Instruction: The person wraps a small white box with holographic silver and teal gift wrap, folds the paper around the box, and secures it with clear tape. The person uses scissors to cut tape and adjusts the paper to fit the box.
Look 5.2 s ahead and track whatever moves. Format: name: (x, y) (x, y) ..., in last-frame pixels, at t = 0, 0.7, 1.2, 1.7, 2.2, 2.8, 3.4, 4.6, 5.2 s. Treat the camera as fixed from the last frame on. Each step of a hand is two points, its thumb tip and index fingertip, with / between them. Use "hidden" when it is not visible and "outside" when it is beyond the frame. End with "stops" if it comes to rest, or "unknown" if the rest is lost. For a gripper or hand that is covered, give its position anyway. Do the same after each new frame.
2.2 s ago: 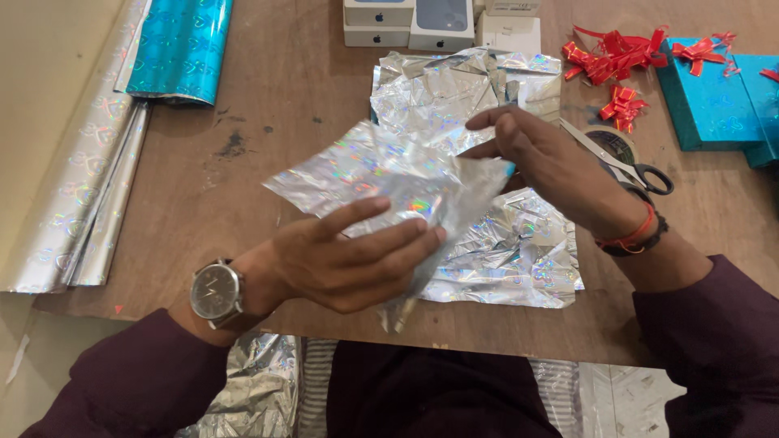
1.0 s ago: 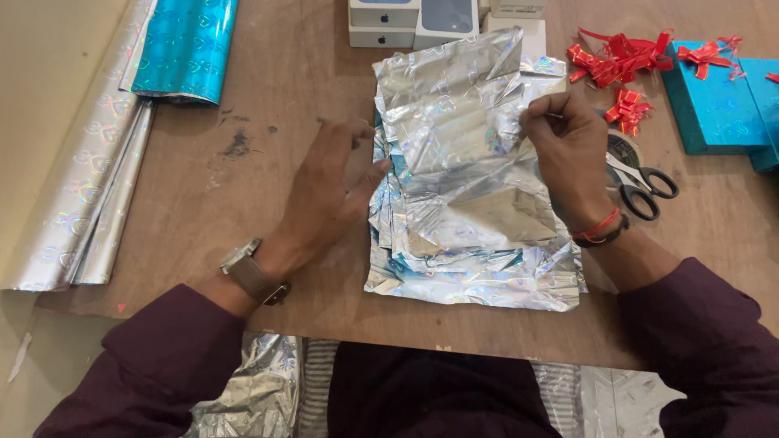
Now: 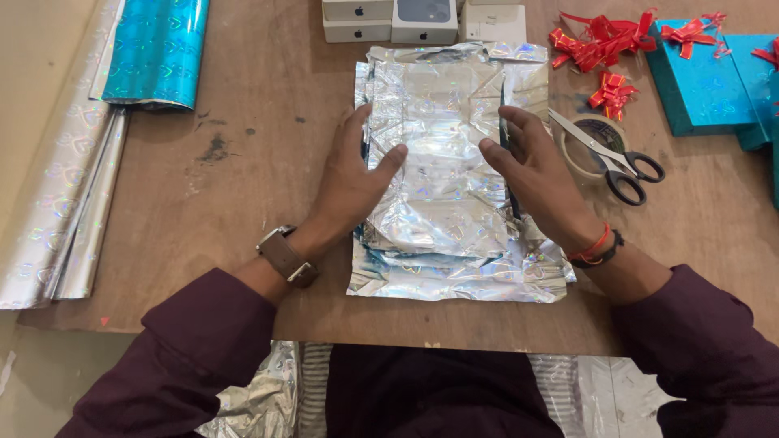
small silver and teal wrapping sheet: (436, 158) (438, 140) (444, 136) (474, 100) (477, 115) (433, 175) (438, 170) (452, 150) (341, 102)
stack of small silver wrapping sheets: (436, 164) (440, 150) (440, 150) (467, 117) (471, 135) (432, 179) (435, 172) (451, 153) (338, 106)
left hand: (404, 151)/(370, 105) (379, 135)/(359, 104) (392, 215)/(348, 144) (384, 234)/(376, 173) (363, 166)/(382, 150) (400, 153)/(383, 121) (397, 155)/(381, 124) (396, 137)/(396, 132) (213, 85)/(262, 82)
right hand: (481, 146)/(492, 110) (470, 151)/(473, 107) (484, 134)/(486, 107) (533, 80)/(541, 39) (534, 115)/(534, 51) (467, 160)/(478, 131) (477, 144)/(487, 135) (499, 125)/(496, 133) (387, 48)/(390, 65)

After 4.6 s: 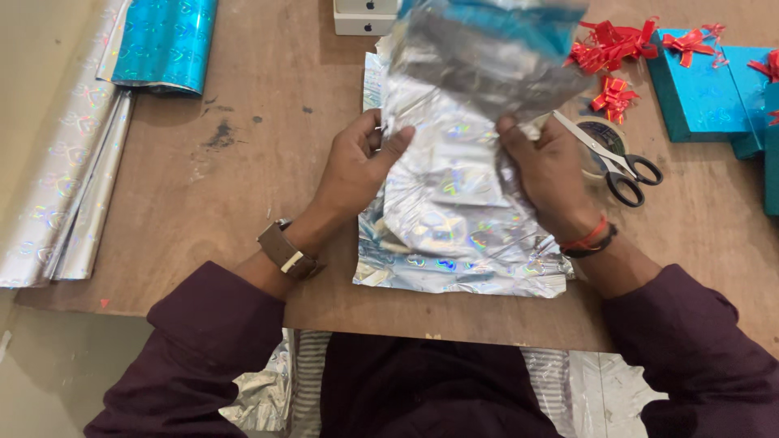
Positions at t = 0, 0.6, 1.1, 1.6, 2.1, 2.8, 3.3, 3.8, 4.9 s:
small silver and teal wrapping sheet: (463, 140) (357, 89) (234, 1) (249, 24) (237, 28) stops
stack of small silver wrapping sheets: (463, 140) (348, 91) (225, 5) (244, 24) (177, 45) stops
large silver and teal wrapping sheets: (463, 265) (463, 265) (463, 265) (463, 265) (438, 151) (452, 148) (471, 146) (510, 151) (339, 166)
left hand: (407, 129)/(406, 125) (235, 68)/(279, 71) (198, 2)/outside (207, 8)/outside (385, 168)/(359, 122) (363, 135)/(334, 96) (349, 137)/(352, 146) (345, 155)/(400, 208) (287, 173)/(283, 144)
right hand: (507, 121)/(504, 129) (401, 42)/(403, 60) outside (373, 140)/(370, 118) (533, 185)/(545, 167) (538, 188)/(530, 153) (562, 174)/(550, 126) (622, 152)/(604, 93) (459, 215)/(472, 135)

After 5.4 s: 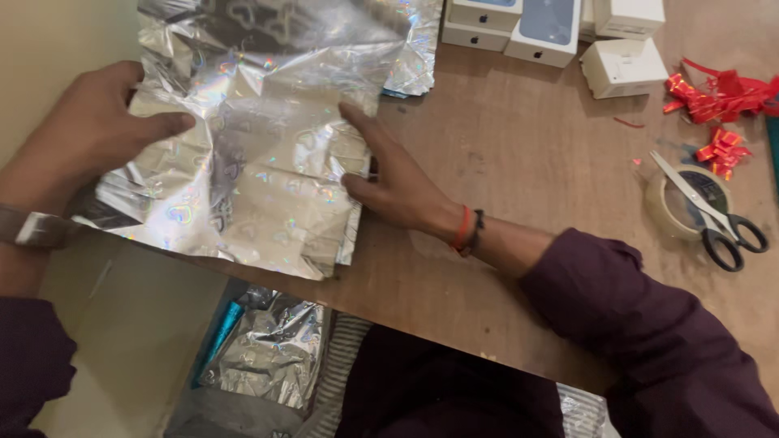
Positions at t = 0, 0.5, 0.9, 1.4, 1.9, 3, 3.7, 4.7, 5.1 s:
small silver and teal wrapping sheet: (417, 43) (417, 43) (417, 43) (397, 27) (394, 14) hidden (520, 179) (528, 184) (526, 183)
large silver and teal wrapping sheets: (250, 134) (251, 132) (231, 127) (216, 117) (208, 109) (212, 110) (224, 103) (264, 106) (264, 106)
left hand: (189, 117)/(149, 91) (162, 104)/(131, 49) (288, 130)/(265, 82) (379, 105)/(361, 38) (343, 82)/(348, 35) (401, 111)/(389, 70) (397, 110)/(394, 85) (530, 201)/(527, 118) (525, 184)/(523, 118)
right hand: (348, 180)/(347, 100) (336, 169)/(350, 105) (334, 164)/(336, 118) (411, 85)/(412, 74) (425, 55)/(425, 58) outside/(488, 8) (571, 300)/(559, 269) (521, 212)/(534, 153) (524, 227)/(541, 156)

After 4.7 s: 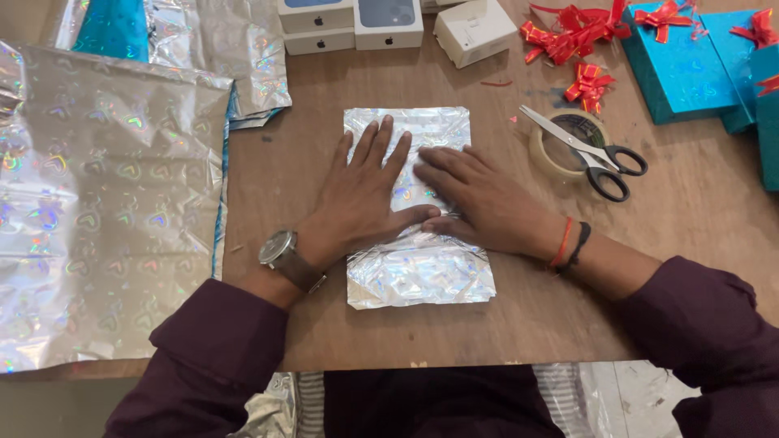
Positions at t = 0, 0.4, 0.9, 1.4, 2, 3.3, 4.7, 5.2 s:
small silver and teal wrapping sheet: (414, 207) (414, 205) (421, 204) (425, 200) (421, 208) (428, 251) (420, 208) (419, 207)
small white charger box: (476, 32) (476, 32) (476, 32) (476, 32) (476, 48) (429, 198) stops
left hand: (433, 213)/(404, 128) (424, 196)/(402, 128) (432, 214)/(406, 126) (451, 246)/(435, 155) (445, 220)/(433, 161) (429, 238)/(431, 158) (431, 242)/(427, 170) (434, 240)/(430, 167)
right hand: (425, 229)/(417, 166) (431, 245)/(424, 167) (446, 233)/(446, 158) (477, 130)/(488, 99) (475, 67)/(505, 39) (458, 239)/(459, 157) (501, 309)/(457, 282) (471, 304)/(449, 276)

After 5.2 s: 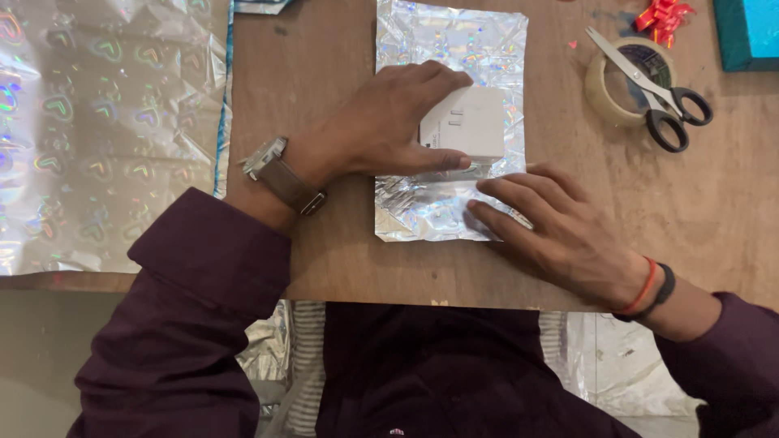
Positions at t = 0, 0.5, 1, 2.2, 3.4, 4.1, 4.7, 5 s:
small silver and teal wrapping sheet: (450, 128) (449, 133) (449, 132) (444, 143) (449, 101) (452, 103) (457, 97) (456, 93)
left hand: (460, 167)/(466, 82) (465, 160)/(462, 94) (470, 164)/(463, 94) (467, 155)/(448, 102) (464, 118)/(454, 93) (404, 151)/(427, 91) (466, 155)/(473, 69) (465, 155)/(469, 76)
right hand: (492, 239)/(475, 207) (465, 233)/(457, 217) (469, 237)/(454, 221) (468, 250)/(456, 233) (463, 151)/(478, 133) (465, 154)/(479, 134) (514, 124)/(508, 101) (527, 139)/(518, 94)

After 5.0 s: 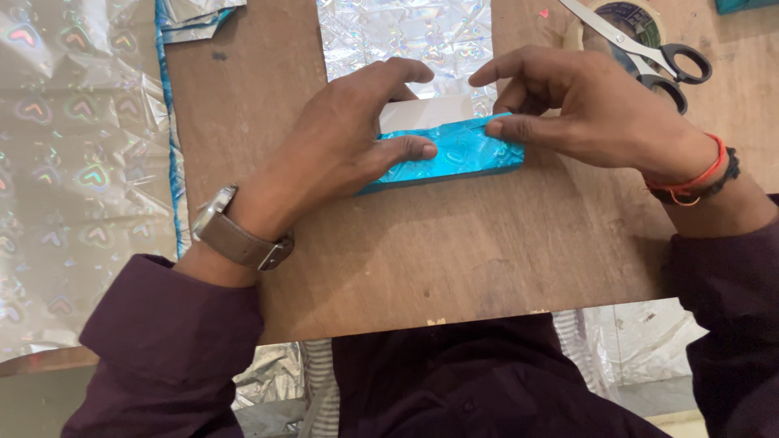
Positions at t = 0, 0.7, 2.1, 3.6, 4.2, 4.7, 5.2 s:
small silver and teal wrapping sheet: (416, 91) (411, 98) (399, 95) (406, 91) (407, 101) stops
small white charger box: (426, 122) (423, 129) (397, 134) (430, 132) (418, 135) (418, 142) (424, 136)
left hand: (433, 158)/(426, 73) (424, 150)/(419, 105) (481, 190)/(462, 75) (453, 153)/(456, 109) (420, 149)/(410, 111) (413, 139)/(411, 119) (423, 184)/(410, 174)
right hand: (497, 131)/(483, 83) (430, 221)/(430, 183) (450, 195)/(432, 151) (448, 203)/(448, 168) (451, 212)/(447, 131) (443, 221)/(435, 167) (448, 207)/(443, 171)

